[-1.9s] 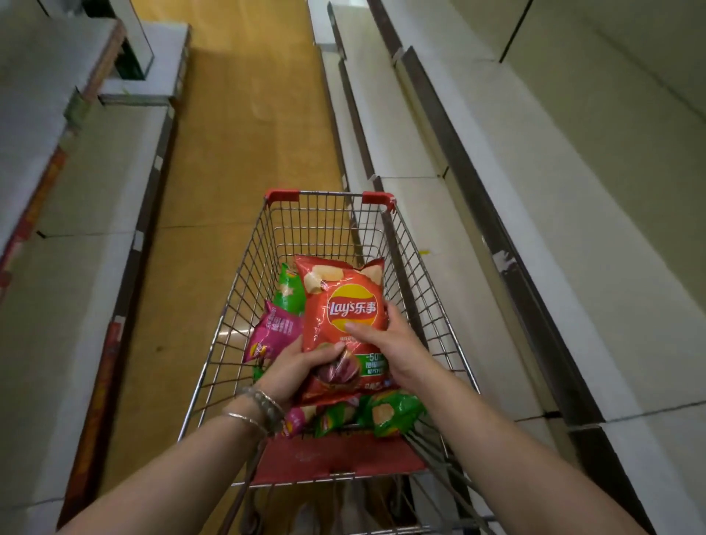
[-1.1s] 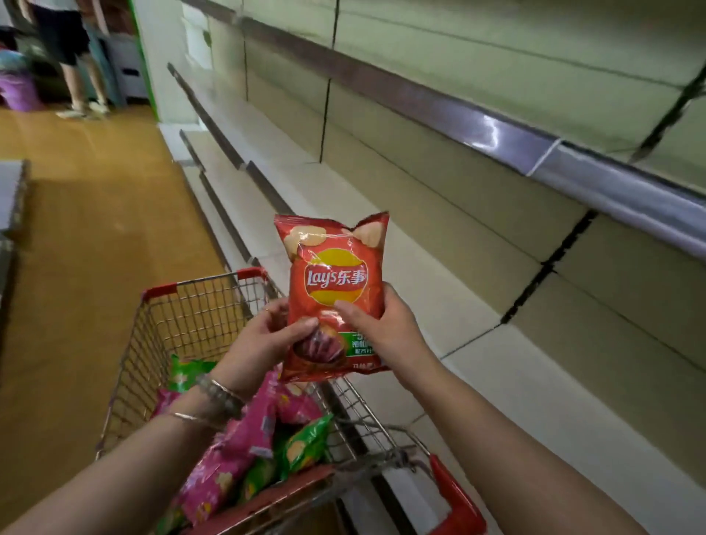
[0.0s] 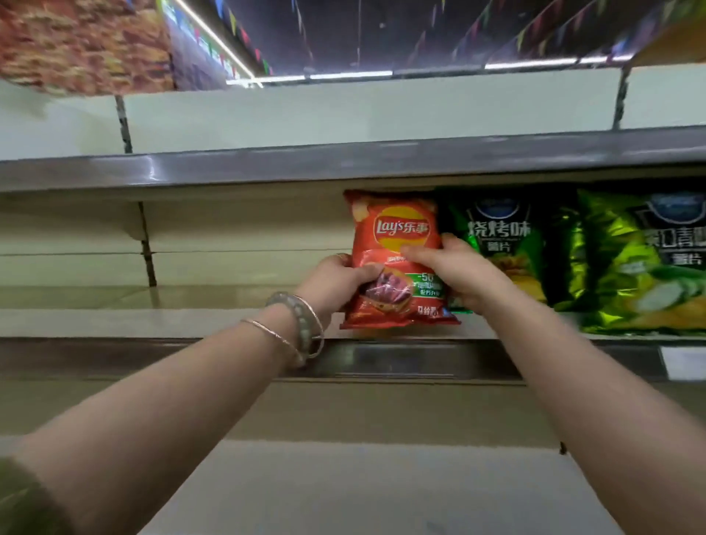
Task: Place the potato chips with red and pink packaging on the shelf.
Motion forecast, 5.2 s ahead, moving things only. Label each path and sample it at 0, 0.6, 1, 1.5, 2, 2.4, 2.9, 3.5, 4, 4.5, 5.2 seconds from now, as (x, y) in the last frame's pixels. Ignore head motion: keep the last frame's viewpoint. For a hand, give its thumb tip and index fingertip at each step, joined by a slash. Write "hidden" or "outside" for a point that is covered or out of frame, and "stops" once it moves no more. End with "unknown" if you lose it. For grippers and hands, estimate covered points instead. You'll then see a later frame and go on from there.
red Lay's chip bag: (397, 260) (387, 257) (393, 233) stops
left hand: (384, 267)/(372, 270) (356, 274)/(341, 259) (109, 412)/(104, 393) outside outside outside outside outside outside outside outside
right hand: (396, 248)/(413, 239) (388, 247)/(418, 214) (98, 363)/(99, 341) outside outside outside outside outside outside outside outside

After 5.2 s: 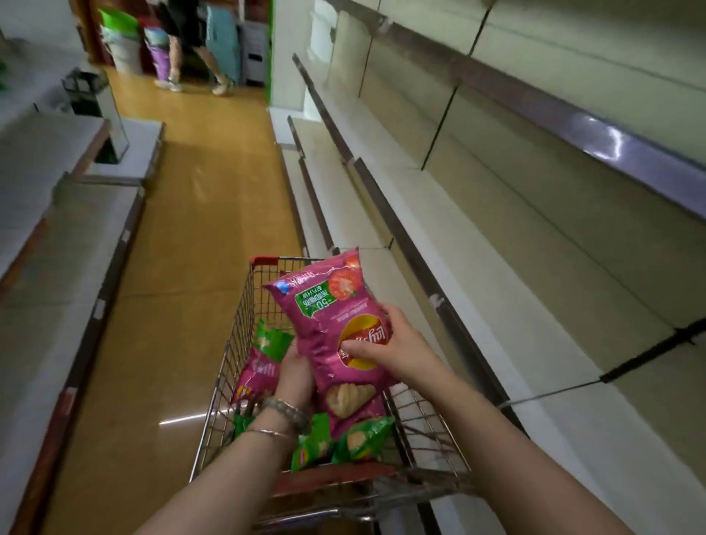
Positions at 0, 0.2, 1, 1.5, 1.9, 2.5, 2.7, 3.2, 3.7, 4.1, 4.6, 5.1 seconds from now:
pink Lay's chip bag: (314, 370) (332, 320) hidden hidden hidden hidden hidden hidden hidden hidden hidden hidden
pink Lay's chip bag: (340, 331) (399, 344) hidden hidden hidden hidden hidden hidden hidden hidden hidden hidden
left hand: (325, 325)/(335, 334) (366, 336)/(360, 331) unknown
right hand: (336, 346)/(367, 305) (394, 346)/(414, 320) unknown

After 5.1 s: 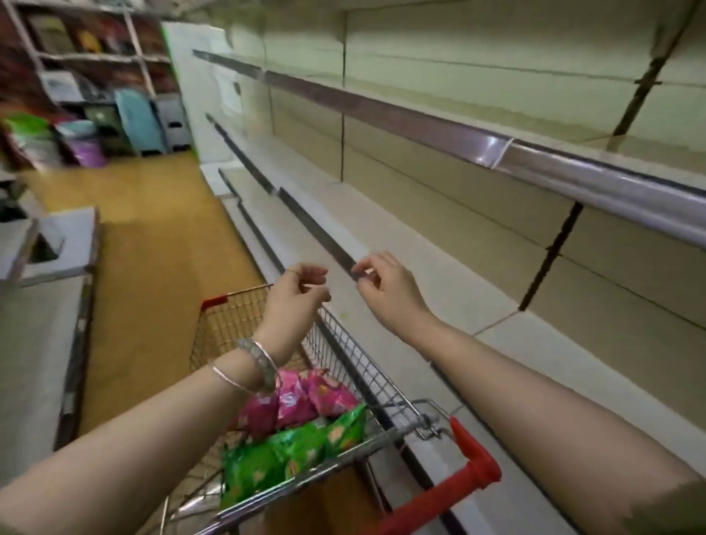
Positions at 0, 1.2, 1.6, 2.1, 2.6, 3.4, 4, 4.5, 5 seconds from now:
pink Lay's chip bag: (334, 397) (325, 394) (289, 402) (251, 419) (246, 440) (250, 334) (379, 242) outside outside
pink Lay's chip bag: (259, 414) (259, 414) (259, 414) (259, 394) (258, 374) (292, 330) (505, 235) outside outside
left hand: (326, 289)/(328, 273) (262, 419)/(258, 412) (291, 415)/(250, 391) (254, 393)/(247, 394) (248, 408)/(234, 422) (268, 336)/(248, 340) (401, 233)/(358, 212) outside outside
right hand: (365, 277)/(353, 273) (324, 397)/(328, 379) (278, 368)/(289, 370) (250, 378)/(251, 386) (250, 385)/(261, 376) (281, 326)/(293, 300) (491, 254)/(529, 199) unknown

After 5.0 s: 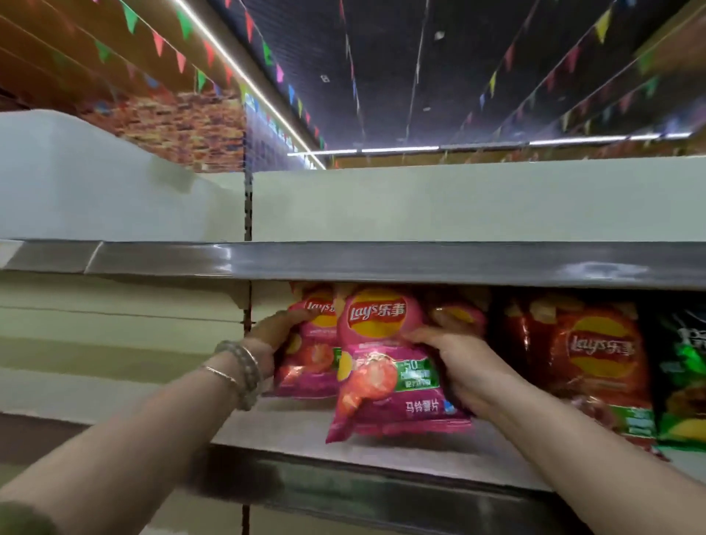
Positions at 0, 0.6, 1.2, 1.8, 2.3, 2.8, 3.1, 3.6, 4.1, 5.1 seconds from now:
pink Lay's chip bag: (386, 362) (353, 344) (357, 338) (341, 353) stops
left hand: (327, 316)/(328, 323) (342, 318)/(353, 330) (363, 334)/(353, 317) (337, 333)/(308, 316) outside unknown
right hand: (391, 338)/(395, 320) (370, 332)/(385, 329) (373, 327)/(384, 325) (347, 353)/(344, 325) outside outside outside unknown

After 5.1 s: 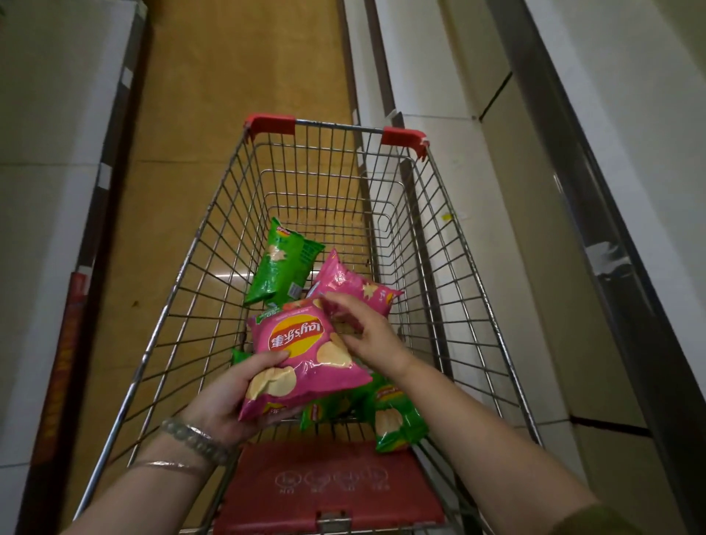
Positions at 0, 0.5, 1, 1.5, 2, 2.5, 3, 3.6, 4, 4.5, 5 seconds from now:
pink Lay's chip bag: (300, 359) (298, 361) (296, 371) (264, 351) (252, 301) (271, 466) hidden hidden hidden hidden hidden
pink Lay's chip bag: (355, 287) (349, 289) (342, 293) (329, 301) (374, 310) (664, 520) hidden hidden hidden hidden hidden
left hand: (292, 359)/(296, 363) (300, 368)/(304, 371) (312, 380)/(299, 377) (298, 372)/(283, 353) (312, 374)/(259, 312) outside/(299, 420) unknown
right hand: (329, 333)/(320, 296) (339, 324)/(352, 280) (349, 313)/(363, 284) (346, 298)/(334, 283) (403, 296)/(374, 320) unknown

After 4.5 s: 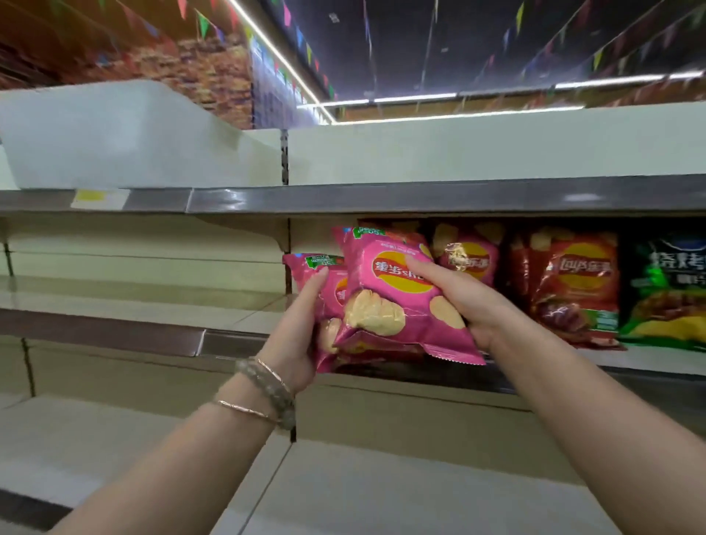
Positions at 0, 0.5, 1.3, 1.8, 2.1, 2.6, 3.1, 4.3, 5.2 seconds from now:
pink Lay's chip bag: (325, 303) (354, 295) (371, 309) (371, 309) (371, 309) (371, 309) (371, 309) (338, 306) (325, 280)
pink Lay's chip bag: (403, 296) (429, 303) (437, 292) (396, 265) (402, 261) (465, 282) (470, 278) (476, 278) (476, 278)
left hand: (337, 273)/(364, 290) (354, 286)/(349, 302) (391, 259)/(380, 272) (354, 252)/(336, 261) (398, 275)/(363, 270) (455, 304)/(438, 335) (475, 313)/(448, 255) (317, 290)/(302, 297) (316, 288)/(303, 297)
right hand: (395, 263)/(387, 281) (420, 275)/(417, 286) (440, 254)/(424, 268) (413, 283)/(412, 278) (451, 262)/(452, 258) (462, 253)/(478, 252) (471, 251)/(498, 243) (330, 329)/(340, 300) (369, 284)/(359, 247)

